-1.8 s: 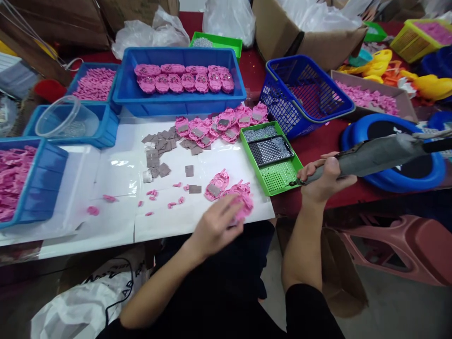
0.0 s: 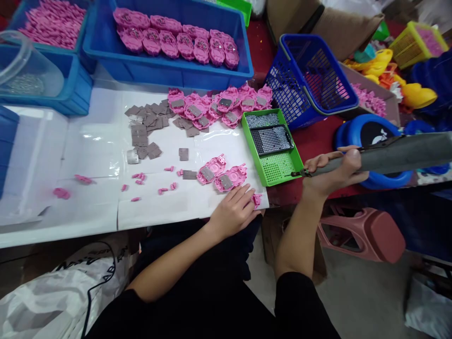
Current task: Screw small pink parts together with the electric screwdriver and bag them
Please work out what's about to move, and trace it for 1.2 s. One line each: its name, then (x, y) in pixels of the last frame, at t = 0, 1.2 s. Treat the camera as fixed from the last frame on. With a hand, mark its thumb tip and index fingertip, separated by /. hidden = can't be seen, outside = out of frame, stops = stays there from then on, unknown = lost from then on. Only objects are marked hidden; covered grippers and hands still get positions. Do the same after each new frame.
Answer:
grey electric screwdriver: (385, 157) (346, 202)
right hand: (356, 151)/(344, 152) (303, 193)/(299, 189)

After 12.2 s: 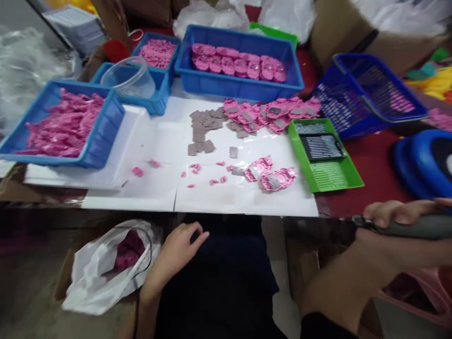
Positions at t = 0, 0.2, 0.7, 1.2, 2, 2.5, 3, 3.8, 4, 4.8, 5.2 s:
grey electric screwdriver: (420, 226) outside outside outside outside outside outside (416, 189) (422, 191) outside outside
pink plastic toy shell: (278, 178) (278, 178) (279, 176) (289, 200) (299, 200) (300, 197) (297, 199) stops
left hand: (206, 227)/(202, 234) (251, 219)/(250, 217) (285, 185)/(288, 172) (289, 208)/(298, 198) (309, 206)/(310, 198) (321, 214)/(320, 214) (322, 217)/(317, 218) (305, 205)/(304, 194) (305, 206)/(303, 199) (294, 203)/(300, 201) (305, 203)/(302, 199)
right hand: outside/(446, 197) outside/(434, 188) (450, 164)/(426, 166) (425, 153)/(407, 159) outside outside outside (367, 182)/(359, 180) (390, 188)/(383, 177) outside/(445, 192) outside

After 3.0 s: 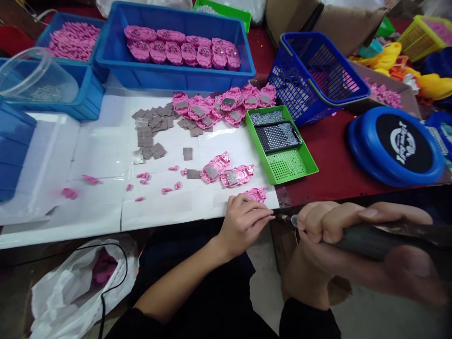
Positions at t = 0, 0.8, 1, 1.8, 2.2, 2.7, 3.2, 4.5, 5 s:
grey electric screwdriver: (385, 239) (339, 185) (342, 187) (376, 207) (385, 216) (398, 224) (398, 220) (363, 188) (337, 181)
left hand: (275, 214)/(272, 213) (264, 201)/(264, 189) (265, 201)/(263, 194) (254, 199)/(262, 196) (265, 198)/(263, 194) (265, 193)/(266, 191) (266, 195)/(268, 188) (268, 195)/(269, 190) (264, 195)/(268, 192)
right hand: (398, 250)/(370, 215) (300, 180)/(296, 176) (318, 185)/(314, 173) (377, 205)/(364, 184) (375, 212)/(369, 193) (386, 219)/(375, 200) (390, 214)/(371, 199) (346, 181)/(340, 175) (304, 175)/(304, 166)

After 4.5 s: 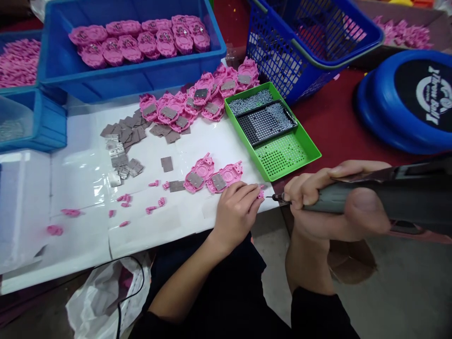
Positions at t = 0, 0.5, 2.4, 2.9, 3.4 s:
grey electric screwdriver: (374, 199) (333, 193) hidden (411, 111) (408, 159)
right hand: (348, 189)/(339, 177) (288, 183)/(287, 171) unknown

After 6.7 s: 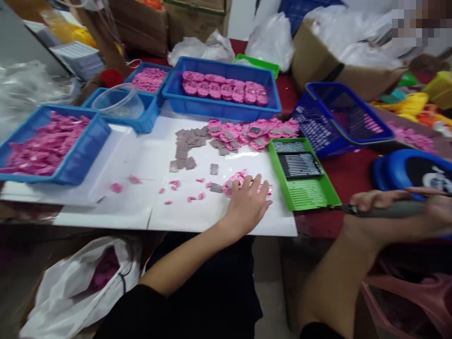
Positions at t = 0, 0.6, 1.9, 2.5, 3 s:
grey electric screwdriver: (403, 209) (435, 190) (362, 205) (434, 187) (416, 185)
pink plastic toy shell: (257, 190) (275, 218) (277, 221) (277, 220) (275, 217)
left hand: (266, 200)/(265, 186) (285, 219)/(287, 217) (286, 223)/(282, 225) (286, 224)/(282, 223) (285, 223)/(285, 220)
right hand: (440, 207)/(409, 188) (393, 180)/(376, 180) (327, 200)/(323, 199) (413, 183)/(388, 180) (390, 181)/(374, 177)

